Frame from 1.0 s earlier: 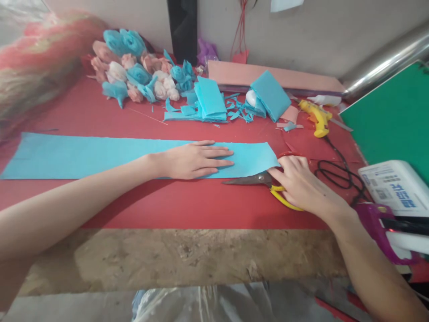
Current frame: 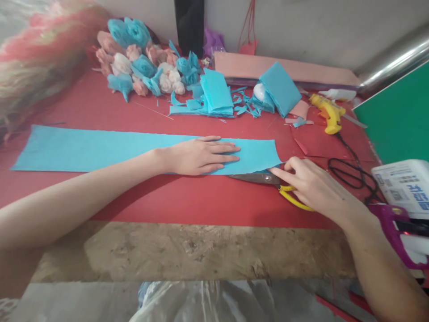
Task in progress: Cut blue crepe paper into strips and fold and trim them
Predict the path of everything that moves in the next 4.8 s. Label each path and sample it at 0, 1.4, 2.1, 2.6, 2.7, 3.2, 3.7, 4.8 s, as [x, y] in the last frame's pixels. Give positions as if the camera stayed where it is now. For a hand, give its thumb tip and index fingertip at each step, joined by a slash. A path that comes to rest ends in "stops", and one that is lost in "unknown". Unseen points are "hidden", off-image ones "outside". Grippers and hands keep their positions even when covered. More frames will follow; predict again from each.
long blue crepe paper strip: [149, 143] [148, 144] [148, 145] [147, 145] [147, 145] [146, 146] hidden [169, 174]
scissors with yellow and red handles: [275, 180] [265, 177] [264, 179] [266, 183] [266, 182] [260, 180] [254, 177] [273, 178]
right hand: [296, 180]/[272, 171] [275, 180]/[264, 168] [279, 174]/[260, 172] [280, 183]/[265, 169] [281, 183]/[265, 168] [275, 179]/[258, 167] [269, 175]/[250, 166] [291, 175]/[271, 172]

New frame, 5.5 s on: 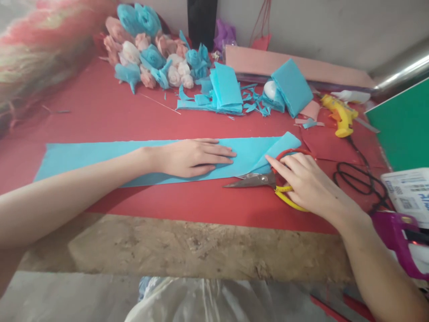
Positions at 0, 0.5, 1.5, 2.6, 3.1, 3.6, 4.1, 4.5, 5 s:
long blue crepe paper strip: [173, 170] [171, 171] [172, 173] [174, 173] [174, 174] [174, 174] [174, 175] [175, 175] [184, 168]
scissors with yellow and red handles: [271, 180] [270, 179] [267, 179] [256, 182] [261, 184] [251, 181] [240, 179] [241, 186] [250, 185]
left hand: [213, 169]/[234, 167] [214, 170]/[234, 167] [215, 169]/[235, 166] [216, 167]/[236, 165] [216, 167]/[236, 166] [217, 167]/[237, 165] [214, 166]/[238, 165] [215, 166]/[238, 165] [212, 155]/[234, 155]
right hand: [286, 178]/[267, 158] [286, 176]/[267, 167] [278, 180]/[269, 165] [277, 178]/[258, 173] [275, 186]/[263, 168] [265, 182]/[252, 165] [255, 176]/[242, 168] [257, 179]/[246, 178] [266, 184]/[249, 177]

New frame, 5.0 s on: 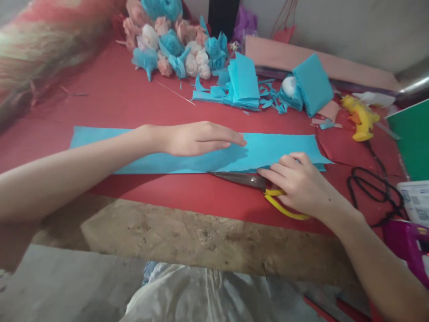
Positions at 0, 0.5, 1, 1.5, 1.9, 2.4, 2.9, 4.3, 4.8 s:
long blue crepe paper strip: [198, 160] [215, 166] [214, 167] [216, 168] [217, 167] stops
scissors with yellow and red handles: [261, 182] [282, 188] [274, 183] [264, 182] [268, 183] [265, 182] [259, 182] [251, 182] [243, 182]
left hand: [228, 149]/[249, 151] [222, 160]/[239, 162] stops
right hand: [278, 182]/[260, 174] [300, 189]/[280, 173] [284, 185]/[273, 165] [281, 179]/[265, 169] [281, 179]/[272, 175] [275, 187]/[266, 171] [271, 180]/[261, 175] [267, 179]/[254, 178] [255, 183]/[247, 175]

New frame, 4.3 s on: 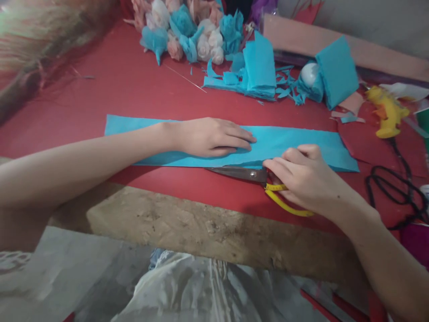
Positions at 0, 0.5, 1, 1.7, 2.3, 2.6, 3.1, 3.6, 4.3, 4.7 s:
long blue crepe paper strip: [230, 157] [229, 158] [230, 158] [229, 157] [229, 159] [229, 158] [235, 150] [247, 148] [245, 146] [255, 147]
scissors with yellow and red handles: [261, 176] [253, 175] [251, 179] [241, 175] [237, 180] [243, 186] [247, 188] [243, 189] [283, 179] [281, 177]
left hand: [235, 153]/[251, 155] [235, 153]/[252, 155] [235, 153]/[251, 155] [234, 153]/[253, 155] [235, 154]/[252, 155] [234, 153]/[252, 155] [266, 129]/[275, 129] [302, 152]/[304, 158] [309, 112]/[328, 101] [234, 151]/[249, 149]
right hand: [280, 174]/[265, 171] [267, 177]/[258, 168] [270, 176]/[261, 176] [252, 178]/[249, 174] [252, 174]/[246, 177] [258, 184]/[241, 163] [258, 192]/[246, 168] [252, 196]/[245, 168] [291, 186]/[277, 164] [297, 184]/[283, 171]

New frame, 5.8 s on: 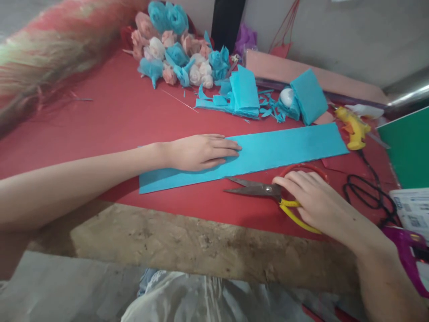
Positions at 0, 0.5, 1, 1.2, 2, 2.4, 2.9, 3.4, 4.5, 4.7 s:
scissors with yellow and red handles: [276, 191] [258, 184] [255, 181] [255, 184] [247, 182] [249, 184] [242, 182] [243, 189] [236, 184] [235, 185]
right hand: [301, 197]/[272, 184] [278, 183]/[255, 176] [273, 181]/[253, 174] [276, 181]/[255, 177] [268, 179]/[248, 174] [262, 185]/[248, 175] [258, 182]/[245, 176] [262, 188]/[244, 180] [256, 176]/[241, 180] [256, 175]/[242, 181]

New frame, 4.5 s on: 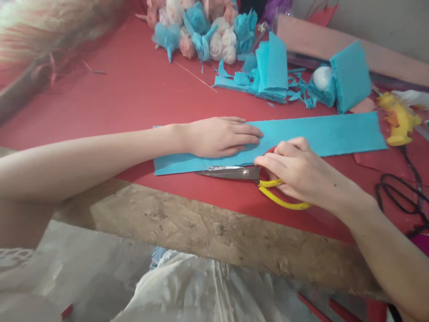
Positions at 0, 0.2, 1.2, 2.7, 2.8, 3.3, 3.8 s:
scissors with yellow and red handles: [253, 174] [253, 174] [241, 175] [227, 179] [224, 178] [223, 182] [218, 181]
right hand: [278, 167]/[259, 169] [279, 165]/[261, 170] [263, 164]/[247, 167] [245, 178]/[233, 172] [242, 176]/[233, 171] [243, 178]/[232, 174] [231, 172]/[229, 176]

